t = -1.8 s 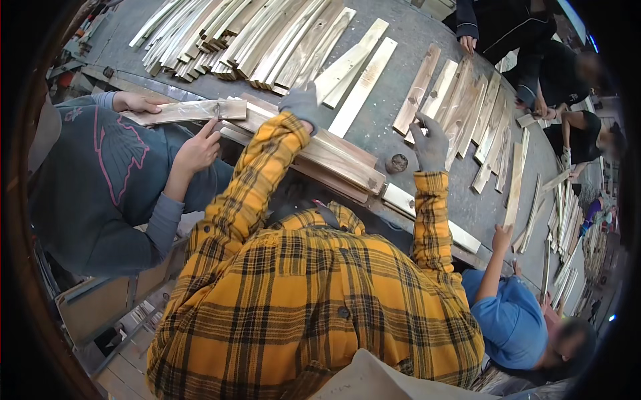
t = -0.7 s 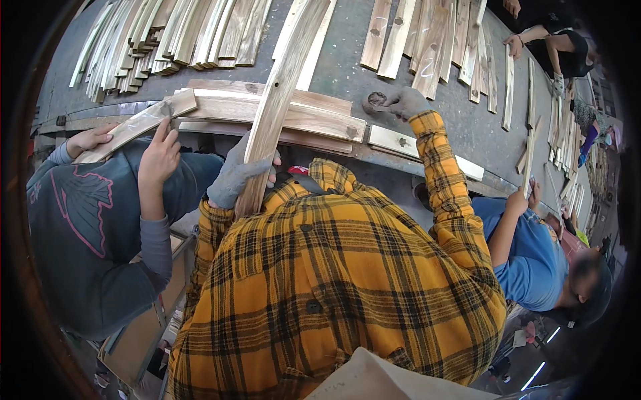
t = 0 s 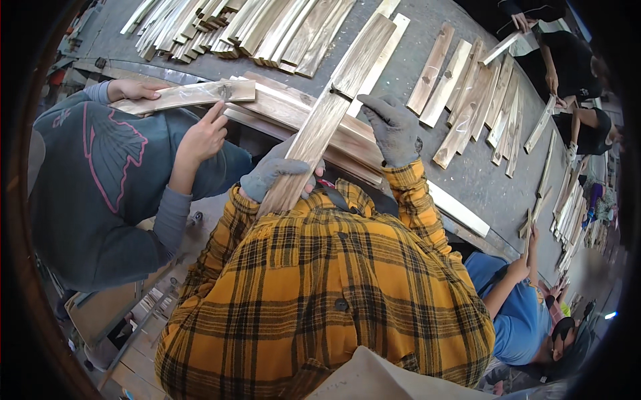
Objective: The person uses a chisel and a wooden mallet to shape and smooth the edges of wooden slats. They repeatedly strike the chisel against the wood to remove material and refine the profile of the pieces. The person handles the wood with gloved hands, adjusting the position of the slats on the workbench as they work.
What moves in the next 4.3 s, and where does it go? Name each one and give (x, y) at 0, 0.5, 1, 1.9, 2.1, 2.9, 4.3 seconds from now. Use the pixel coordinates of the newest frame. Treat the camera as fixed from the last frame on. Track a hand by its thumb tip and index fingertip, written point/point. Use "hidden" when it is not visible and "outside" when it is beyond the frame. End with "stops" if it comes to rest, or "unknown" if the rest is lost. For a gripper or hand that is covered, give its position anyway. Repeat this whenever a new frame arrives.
right hand: (365, 110)/(362, 98) (373, 117)/(362, 102) (387, 122)/(377, 106) (365, 112)/(361, 100) (372, 114)/(366, 102) (359, 117)/(356, 106) (365, 109)/(362, 96)

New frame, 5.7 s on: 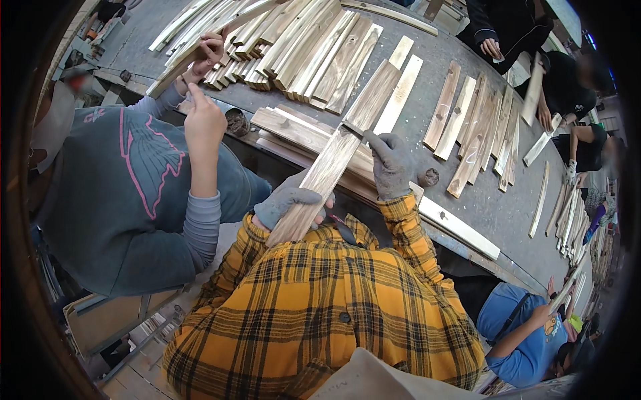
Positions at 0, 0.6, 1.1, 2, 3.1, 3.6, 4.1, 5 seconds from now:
narrow metal blade tool: (358, 132) (353, 140) (359, 132) (361, 128) (390, 148) (432, 182) (434, 192) (387, 146)
wooden slat with brown grain and pale back: (342, 146) (340, 150) (340, 148) (343, 147) (352, 117) (359, 127) (362, 136) (370, 128)
left hand: (320, 196)/(334, 178) (320, 196)/(333, 179) (319, 198)/(332, 179) (323, 197)/(335, 176) (318, 190)/(312, 146) (312, 195)/(312, 154) (315, 204)/(314, 162) (323, 199)/(325, 155)
right hand: (374, 148)/(367, 134) (369, 156)/(362, 144) (372, 145)/(368, 136) (375, 143)/(371, 132) (402, 156)/(395, 146) (439, 186)/(438, 183) (436, 192)/(436, 194) (401, 163)/(402, 154)

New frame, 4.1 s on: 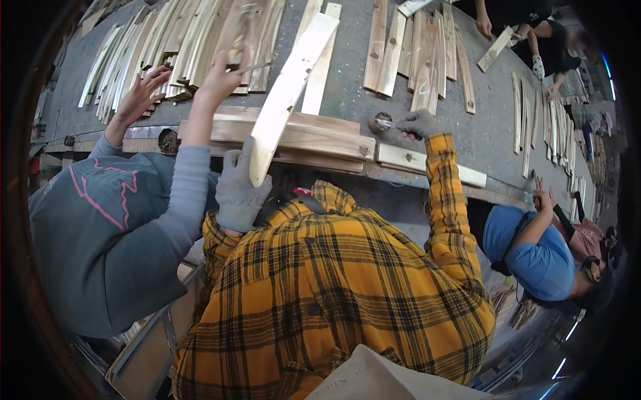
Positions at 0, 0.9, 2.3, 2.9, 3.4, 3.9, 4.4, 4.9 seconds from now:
narrow metal blade tool: (393, 124) (313, 90) (286, 122) (297, 99) (289, 109) (311, 101) (353, 76) (383, 61)
wooden slat with brown grain and pale back: (286, 92) (284, 80) (273, 81) (275, 76) (277, 77) (288, 78) (425, 71) (435, 63)
left hand: (265, 180)/(247, 138) (269, 172)/(251, 126) (261, 174)/(240, 130) (265, 171)/(240, 128) (262, 170)/(241, 127) (292, 146)/(293, 122) (318, 95)/(303, 76) (313, 63)/(297, 50)
right hand: (395, 123)/(396, 125) (335, 102)/(331, 92) (310, 125)/(303, 115) (316, 106)/(313, 95) (308, 120)/(303, 109) (291, 119)/(294, 107) (415, 95)/(429, 95) (376, 73)/(381, 70)

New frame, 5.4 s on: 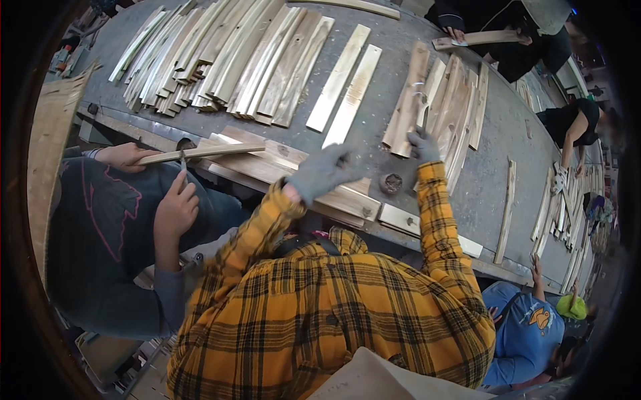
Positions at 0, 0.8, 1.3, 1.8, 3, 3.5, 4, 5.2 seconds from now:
narrow metal blade tool: (424, 120) hidden hidden hidden (413, 168) (414, 169) (339, 158) (340, 172)
brown knotted wooden slat: (412, 98) (425, 94) stops
pale wooden slat with rough patch: (354, 95) (368, 89) (393, 66) (379, 112) (377, 87) (368, 85) (350, 74) (358, 65)
left hand: (362, 176)/(353, 147) (301, 226)/(300, 205) (298, 155)/(320, 162) (300, 178)/(330, 181) (312, 127)/(336, 136) (304, 122)/(333, 128) (304, 106)/(331, 113) (308, 104)/(336, 115)
right hand: (410, 132)/(411, 126) (355, 111)/(362, 120) (450, 145)/(446, 122) (424, 123)/(413, 96) (419, 168)/(417, 168) (423, 173)/(422, 170) (368, 173)/(359, 157) (370, 185)/(362, 166)

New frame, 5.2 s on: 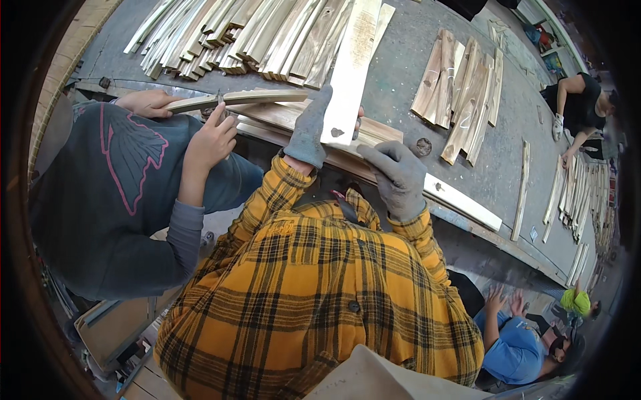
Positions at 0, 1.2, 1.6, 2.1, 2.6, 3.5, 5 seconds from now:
narrow metal blade tool: (347, 148) (381, 110) (434, 156) (434, 151) (436, 149) (385, 101) (378, 91)
pale wooden slat with rough patch: (355, 60) (349, 93) (356, 94) (351, 99) (352, 101) (348, 96) (351, 91)
left hand: (324, 85)/(351, 95) (299, 130)/(326, 143) (302, 136)/(330, 148) (294, 142)/(325, 154) (296, 140)/(328, 156) (295, 139)/(328, 152) (296, 137)/(333, 148)
right hand: (374, 163)/(366, 146) (393, 124)/(393, 115) (438, 159)/(439, 157) (435, 156)/(438, 155) (439, 150)/(439, 152) (397, 116)/(399, 104) (384, 108)/(387, 96)

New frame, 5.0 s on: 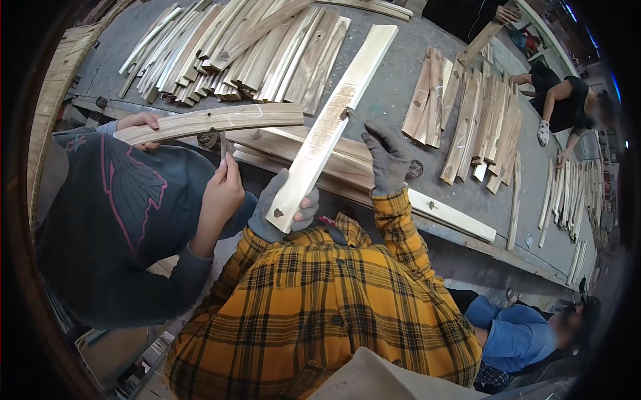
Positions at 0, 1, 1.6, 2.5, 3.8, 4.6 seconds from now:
narrow metal blade tool: (359, 120) (374, 118) (397, 116) (442, 110) hidden (468, 156)
pale wooden slat with rough patch: (332, 122) (334, 125) (340, 112) (418, 109) (395, 118) (349, 118)
left hand: (281, 168)/(315, 178) (283, 171)/(317, 180) (306, 169)/(312, 149) (317, 174)/(302, 151) (376, 129)/(400, 140) (344, 151)/(348, 145)
right hand: (365, 136)/(367, 125) (381, 131)/(384, 119) (394, 132)/(395, 125) (428, 112)/(424, 108) (412, 107)/(408, 109) (472, 163)/(471, 161)

